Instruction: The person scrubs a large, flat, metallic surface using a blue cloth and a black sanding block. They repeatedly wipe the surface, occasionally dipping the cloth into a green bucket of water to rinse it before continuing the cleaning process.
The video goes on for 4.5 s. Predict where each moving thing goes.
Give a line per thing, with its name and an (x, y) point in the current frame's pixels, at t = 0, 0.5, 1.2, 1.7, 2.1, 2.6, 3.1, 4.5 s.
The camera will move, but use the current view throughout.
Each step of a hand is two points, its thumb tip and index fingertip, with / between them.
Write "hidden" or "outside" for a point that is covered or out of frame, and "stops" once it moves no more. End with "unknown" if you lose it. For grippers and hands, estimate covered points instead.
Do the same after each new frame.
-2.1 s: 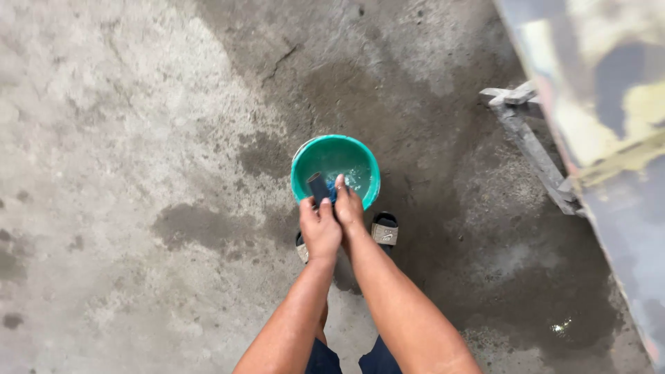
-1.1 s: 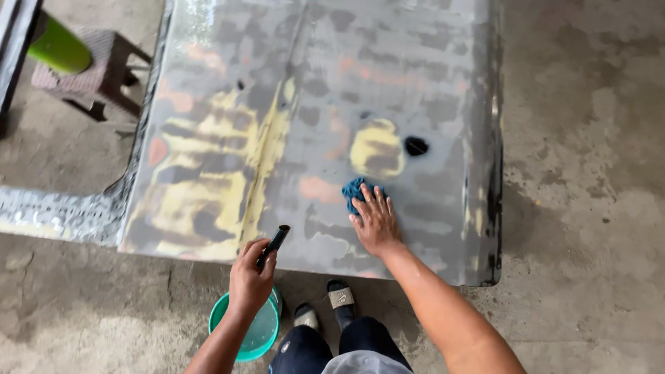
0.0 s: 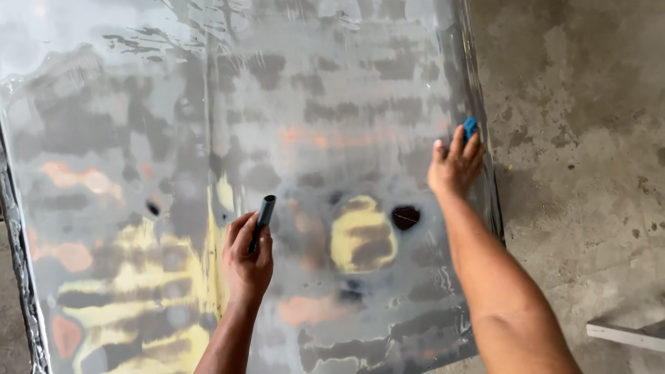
blue cloth: (469, 131) (257, 103) (460, 146) (465, 138) (464, 138) (459, 136) (460, 139) (466, 136)
black sanding block: (262, 221) (241, 202) (340, 151) (388, 180) (417, 188) (410, 129) (323, 96) (313, 149)
left hand: (264, 231)/(261, 216) (244, 211)/(231, 197) (331, 167)/(335, 145) (372, 199)/(384, 175) (392, 199)/(409, 176) (390, 153)/(409, 131) (326, 125)/(325, 95) (313, 179)/(313, 149)
right hand: (435, 144)/(459, 126) (244, 145)/(237, 109) (425, 166)/(447, 138) (431, 162)/(455, 132) (431, 162)/(455, 132) (433, 160)/(450, 133) (432, 160)/(450, 133) (437, 157)/(458, 131)

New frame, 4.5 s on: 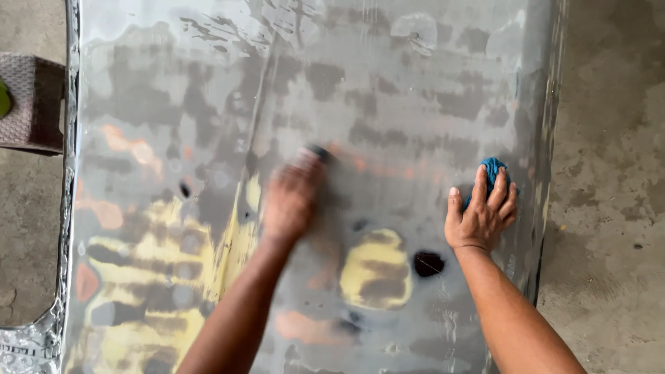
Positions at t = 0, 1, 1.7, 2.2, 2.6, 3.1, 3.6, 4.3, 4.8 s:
blue cloth: (492, 175) (496, 171) (489, 170) (492, 169) (425, 64) (250, 123) (362, 196) (168, 297) (437, 236)
black sanding block: (315, 159) (292, 122) (405, 206) (372, 237) (270, 222) (237, 252) (199, 242) (134, 328) (344, 274)
left hand: (310, 190)/(314, 159) (300, 153)/(296, 120) (387, 237)/(401, 208) (342, 259)/(355, 230) (264, 257)/(267, 225) (232, 290)/(235, 257) (198, 273)/(194, 244) (154, 341)/(134, 323) (330, 308)/(343, 279)
right hand: (453, 192)/(484, 167) (454, 190)/(486, 164) (450, 188)/(478, 163) (452, 187)/(484, 163) (396, 94)/(421, 58) (248, 166)/(233, 133) (359, 214)/(358, 201) (187, 324)/(162, 305) (413, 244)/(433, 220)

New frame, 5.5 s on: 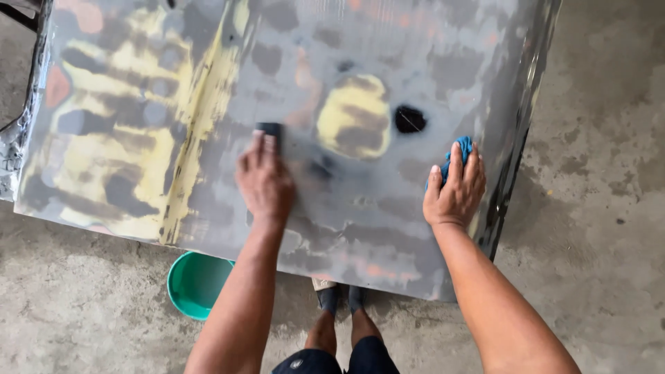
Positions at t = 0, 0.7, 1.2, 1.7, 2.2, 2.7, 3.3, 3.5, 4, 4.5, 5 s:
blue cloth: (460, 155) (458, 149) (456, 153) (452, 159) (454, 165) (456, 167) (453, 166) (458, 165) (454, 162) (450, 166) (451, 168)
black sanding block: (268, 139) (432, 158) (386, 156) (371, 199) (360, 233) (366, 257) (359, 263) (250, 215) (338, 236) (378, 268) (402, 278)
left hand: (291, 165)/(287, 133) (411, 187)/(425, 167) (365, 183)/(382, 156) (352, 226)/(369, 198) (341, 264)/(358, 239) (340, 278)/(359, 256) (337, 290)/(355, 263) (262, 237)/(256, 213) (315, 260)/(330, 230) (359, 287)/(371, 266) (381, 296)/(399, 277)
right hand: (433, 163)/(455, 138) (435, 162)/(455, 139) (433, 163)/(453, 140) (427, 168)/(450, 146) (424, 171)/(450, 150) (428, 174)/(456, 153) (426, 174)/(454, 153) (428, 173)/(457, 152) (424, 173)/(454, 151) (420, 176)/(451, 154) (421, 178)/(450, 155)

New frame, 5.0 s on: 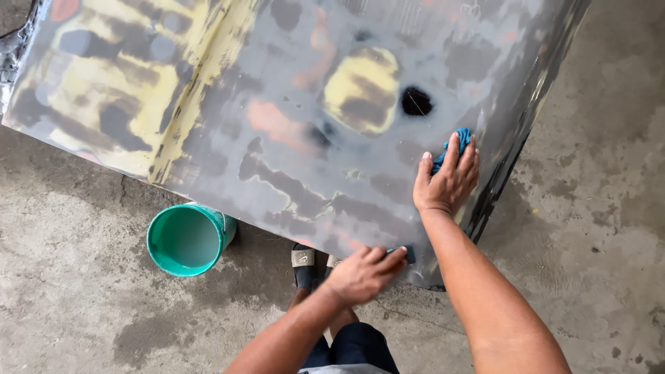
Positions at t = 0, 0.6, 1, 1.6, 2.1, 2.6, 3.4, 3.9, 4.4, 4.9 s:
blue cloth: (456, 145) (459, 146) (462, 144) (464, 109) (426, 79) (429, 85) (431, 85) (438, 87) (444, 89) (319, 5)
black sanding block: (402, 256) (410, 250) (384, 182) (379, 186) (368, 140) (367, 103) (340, 99) (398, 95) (343, 128) (241, 142)
left hand: (380, 273)/(399, 254) (390, 270)/(410, 253) (366, 208)/(382, 186) (357, 203)/(373, 186) (344, 158)/(359, 143) (347, 120)/(359, 108) (328, 129)/(336, 112) (377, 122)/(392, 103) (324, 158)/(341, 133) (244, 159)/(240, 139)
right hand: (425, 155)/(456, 132) (429, 156)/(461, 132) (432, 154)/(462, 131) (431, 121)/(460, 99) (401, 94)/(428, 66) (406, 95)/(434, 73) (407, 96)/(435, 74) (415, 97)/(443, 77) (418, 101)/(449, 75) (318, 28)/outside

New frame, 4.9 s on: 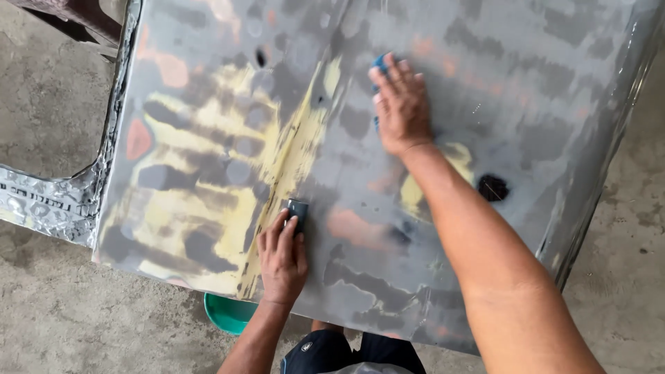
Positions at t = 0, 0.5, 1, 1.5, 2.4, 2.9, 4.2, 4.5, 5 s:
blue cloth: (382, 75) (386, 148) (390, 219) (493, 215) (500, 210) (499, 209) (441, 307) (391, 358) outside
black sanding block: (296, 218) (229, 214) (306, 218) (366, 185) (396, 145) (398, 127) (309, 308) stops
left hand: (299, 236)/(296, 216) (238, 223)/(227, 208) (308, 227)/(304, 202) (347, 202)/(350, 170) (374, 168)/(381, 141) (369, 149)/(375, 120) (360, 310)/(360, 272) outside/(352, 317) outside
right hand: (379, 96)/(374, 69) (263, 269)/(248, 242) (391, 231)/(388, 207) (465, 219)/(490, 193) (469, 214)/(492, 193) (469, 215)/(490, 191) (421, 286)/(435, 266) (389, 323)/(384, 311) outside

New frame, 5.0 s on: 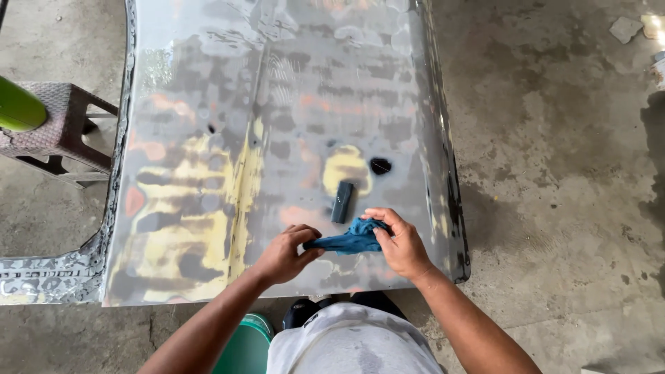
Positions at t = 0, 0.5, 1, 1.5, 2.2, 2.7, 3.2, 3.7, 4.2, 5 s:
blue cloth: (351, 239) (304, 236) (305, 226) (331, 212) (321, 215) (318, 187) (320, 170) (329, 173) (382, 123) (363, 125)
black sanding block: (342, 202) (342, 202) (342, 202) (342, 202) (342, 202) (342, 202) (342, 202) (390, 179) (425, 174) (433, 176)
left hand: (321, 252)/(317, 244) (295, 234)/(303, 226) (305, 234)/(291, 208) (312, 222)/(321, 217) (299, 217)/(305, 219) (282, 199)/(274, 190) (319, 209)/(300, 185) (348, 187)/(325, 170) (403, 139)/(390, 117) (376, 141)/(367, 121)
right hand: (376, 230)/(367, 213) (313, 254)/(305, 221) (323, 216)/(305, 224) (353, 209)/(349, 210) (350, 209)/(351, 207) (349, 175)/(366, 149) (346, 211)/(356, 186) (389, 199)/(385, 182) (418, 187)/(419, 172) (429, 189)/(428, 176)

